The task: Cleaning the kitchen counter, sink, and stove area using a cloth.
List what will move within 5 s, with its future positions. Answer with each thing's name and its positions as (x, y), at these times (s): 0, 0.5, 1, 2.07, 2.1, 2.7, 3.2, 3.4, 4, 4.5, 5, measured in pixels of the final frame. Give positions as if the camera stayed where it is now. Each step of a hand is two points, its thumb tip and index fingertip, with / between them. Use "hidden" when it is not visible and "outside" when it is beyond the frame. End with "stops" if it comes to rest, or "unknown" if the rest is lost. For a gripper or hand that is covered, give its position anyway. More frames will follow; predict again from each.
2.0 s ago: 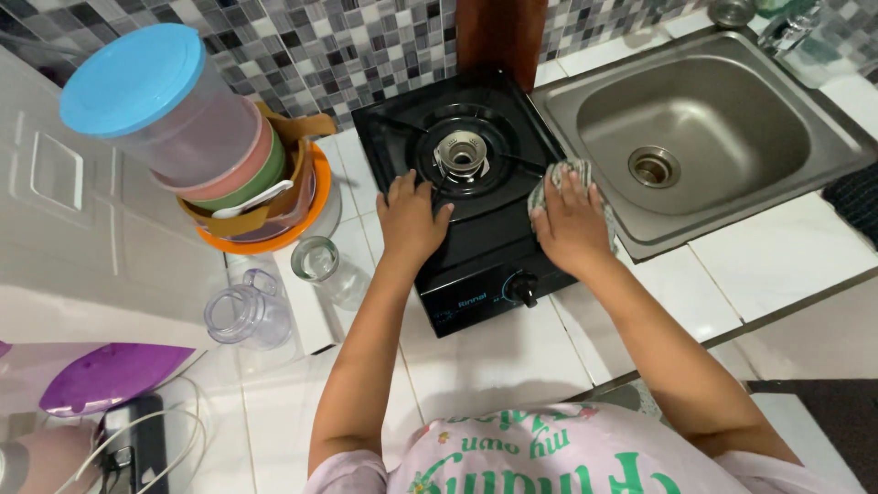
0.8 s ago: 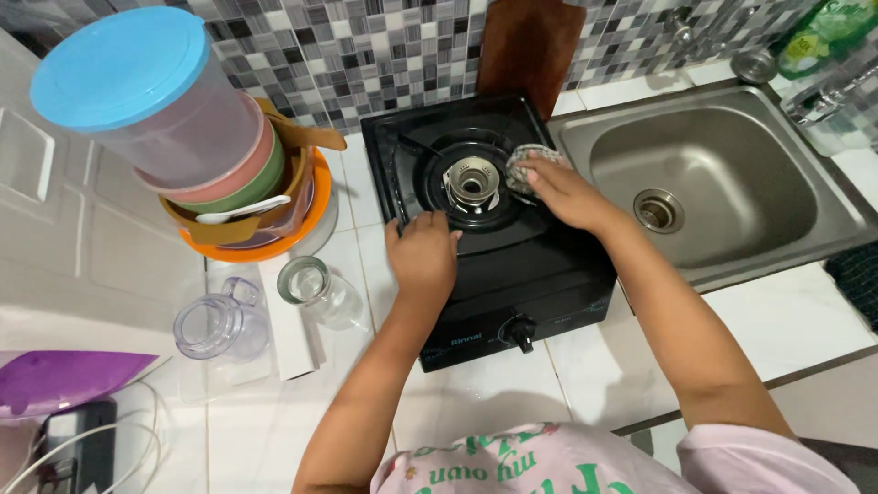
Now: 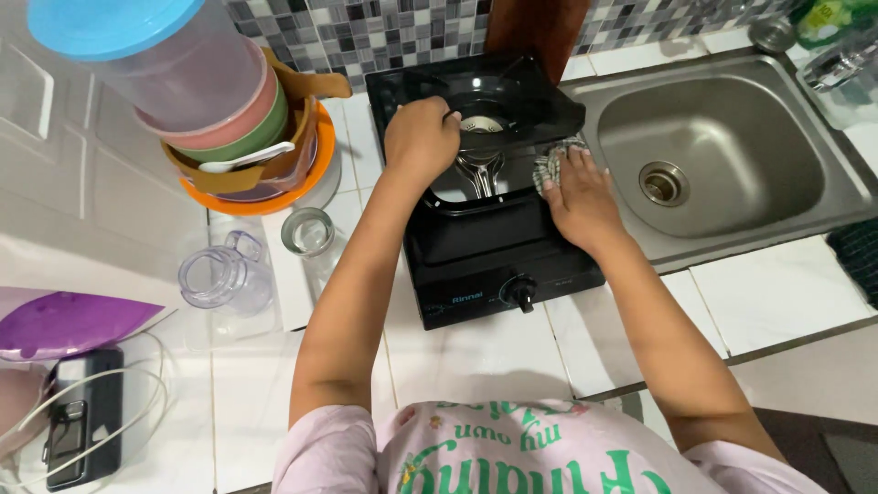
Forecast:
black stove pan support: (487, 115) (492, 110) (493, 94) (500, 79) (498, 78) (497, 87) (494, 87) (495, 83) (492, 88) (494, 100) (500, 97)
checkered cloth: (557, 165) (513, 220) (568, 211) (553, 121) (555, 132) (569, 157) (581, 179) (578, 211) (583, 222) (562, 211) (466, 199)
left hand: (457, 114)/(446, 118) (464, 112)/(451, 122) (457, 88)/(442, 101) (459, 76)/(448, 93) (458, 77)/(447, 93) (461, 85)/(448, 102) (457, 88)/(442, 103) (461, 87)/(445, 101) (460, 91)/(445, 103) (464, 102)/(447, 115) (467, 98)/(450, 107)
right hand: (548, 183)/(560, 152) (473, 243)/(466, 204) (532, 222)/(539, 185) (554, 144)/(566, 119) (558, 159)/(572, 132) (548, 100)/(549, 81) (582, 207)/(595, 182) (558, 241)/(574, 211) (559, 257)/(585, 224) (530, 233)/(533, 204) (390, 206)/(383, 170)

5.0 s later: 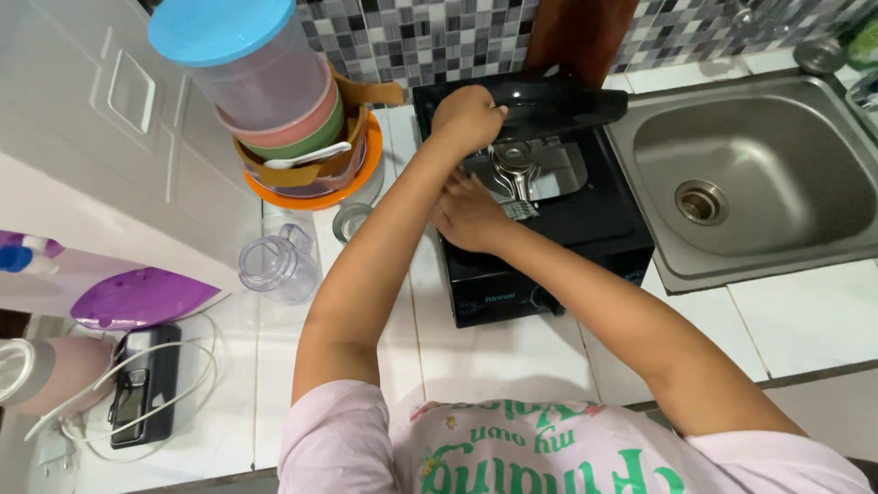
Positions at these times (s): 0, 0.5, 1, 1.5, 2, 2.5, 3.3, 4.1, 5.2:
black stove pan support: (538, 110) (547, 104) (552, 103) (545, 101) (535, 109) (531, 105) (556, 153) (473, 183) (526, 232)
checkered cloth: (502, 209) (431, 134) (435, 118) (446, 219) (596, 211) (615, 190) (661, 171) (657, 195) (588, 161)
left hand: (505, 111)/(488, 120) (514, 107)/(496, 115) (513, 105)/(497, 116) (511, 105)/(494, 118) (508, 120)/(493, 131) (503, 118)/(491, 127) (501, 214)/(460, 174) (421, 229)/(441, 202) (450, 266)/(482, 242)
right hand: (428, 214)/(422, 179) (409, 175)/(418, 152) (422, 145)/(423, 114) (443, 242)/(435, 212) (574, 256)/(565, 218) (625, 212)/(629, 202) (641, 174)/(640, 158) (668, 189)/(649, 182) (593, 145)/(591, 131)

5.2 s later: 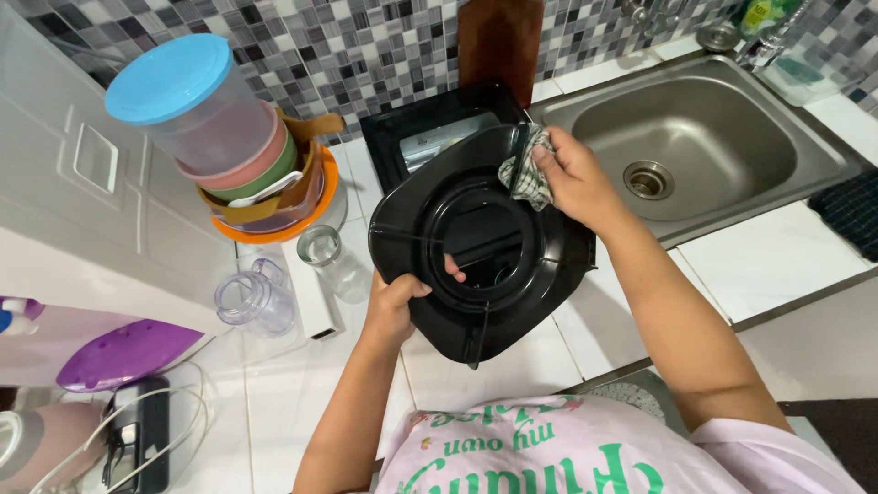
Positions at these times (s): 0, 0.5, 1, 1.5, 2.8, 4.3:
black stove pan support: (483, 244) (456, 230) (467, 222) (452, 212) (423, 189) (469, 183)
checkered cloth: (530, 169) (523, 198) (529, 176) (542, 207) (588, 261) (547, 168)
left hand: (418, 289)/(444, 261) (409, 287)/(429, 255) (413, 276)/(437, 245) (394, 266)/(416, 232) (379, 258)/(391, 218) (428, 239)/(442, 218)
right hand: (530, 155)/(526, 142) (521, 208)/(537, 161) (524, 179)/(531, 138) (554, 211)/(543, 193) (594, 255)/(594, 247) (618, 199)/(575, 149)

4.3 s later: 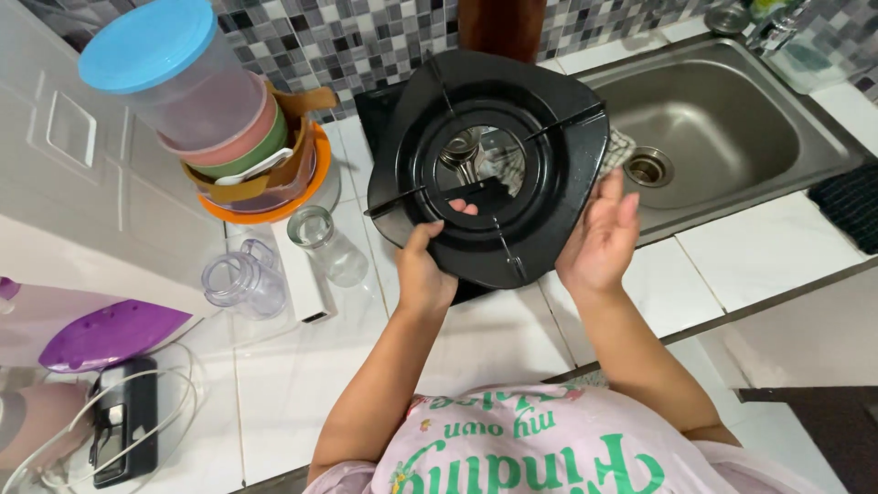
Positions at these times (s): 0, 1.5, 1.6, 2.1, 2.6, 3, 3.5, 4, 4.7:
black stove pan support: (483, 169) (497, 216) (505, 227) (484, 215) (487, 218) (500, 227) (517, 156) (462, 173) (474, 195)
checkered cloth: (565, 158) (574, 154) (548, 140) (577, 194) (576, 202) (590, 199) (593, 200) (611, 207) (527, 227)
left hand: (436, 224)/(452, 203) (434, 257)/(452, 223) (445, 265)/(462, 233) (418, 252)/(440, 231) (415, 253)/(441, 225) (431, 247)/(455, 223) (485, 268)/(482, 196) (407, 232)/(424, 198) (431, 247)/(447, 224)
right hand: (638, 195)/(596, 140) (614, 161)/(612, 118) (546, 175)/(566, 117) (566, 193)/(564, 161) (552, 209)/(591, 142) (576, 187)/(584, 151) (616, 176)/(601, 167) (625, 201)/(624, 188) (528, 253)/(526, 187)

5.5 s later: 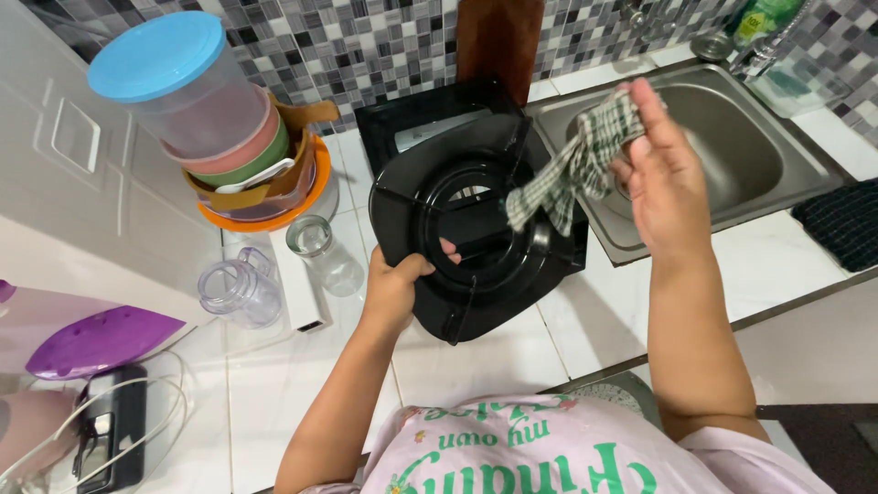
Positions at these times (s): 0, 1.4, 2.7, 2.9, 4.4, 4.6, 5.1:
black stove pan support: (475, 225) (476, 234) (511, 262) (501, 250) (515, 242) (516, 252) (500, 241)
checkered cloth: (579, 158) (576, 208) (509, 197) (527, 192) (575, 120) (501, 169) (539, 172)
left hand: (424, 266)/(443, 245) (416, 267)/(438, 246) (461, 273)/(482, 247) (451, 269)/(468, 253) (461, 266)/(478, 247) (462, 266)/(476, 248) (453, 261)/(467, 246)
right hand: (637, 138)/(639, 88) (574, 196)/(574, 182) (514, 206)/(511, 143) (531, 193)/(525, 136) (560, 130)/(577, 82) (505, 176)/(499, 148) (534, 184)/(528, 129)

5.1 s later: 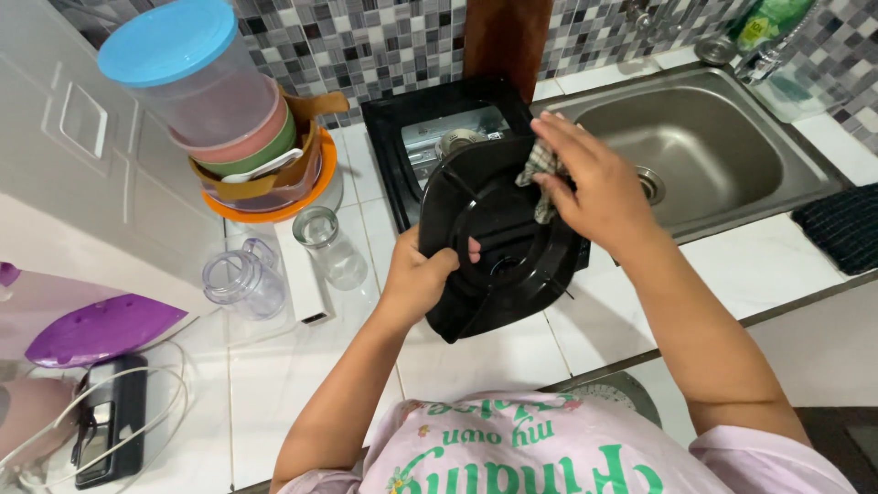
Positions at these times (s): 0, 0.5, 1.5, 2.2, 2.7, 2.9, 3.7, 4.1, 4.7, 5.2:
black stove pan support: (502, 236) (507, 239) (524, 263) (512, 254) (490, 250) (491, 248) (489, 226) (450, 199) (455, 206) (480, 231)
checkered cloth: (543, 167) (543, 168) (507, 208) (502, 194) (559, 201) (550, 189) (590, 163) (538, 200) (548, 209) (571, 179)
left hand: (454, 255)/(468, 240) (461, 254)/(477, 242) (471, 272)/(488, 256) (456, 265)/(473, 250) (434, 266)/(453, 251) (433, 265)/(452, 251) (430, 261)/(448, 234) (395, 254)/(411, 221) (397, 258)/(418, 222) (415, 266)/(439, 238)
right hand: (538, 180)/(534, 123) (534, 177)/(535, 120) (498, 181)/(475, 152) (489, 157)/(481, 153) (549, 155)/(534, 164) (529, 202)/(517, 145) (621, 126)/(587, 114) (527, 201)/(561, 134) (536, 201)/(562, 137) (556, 166)/(578, 111)

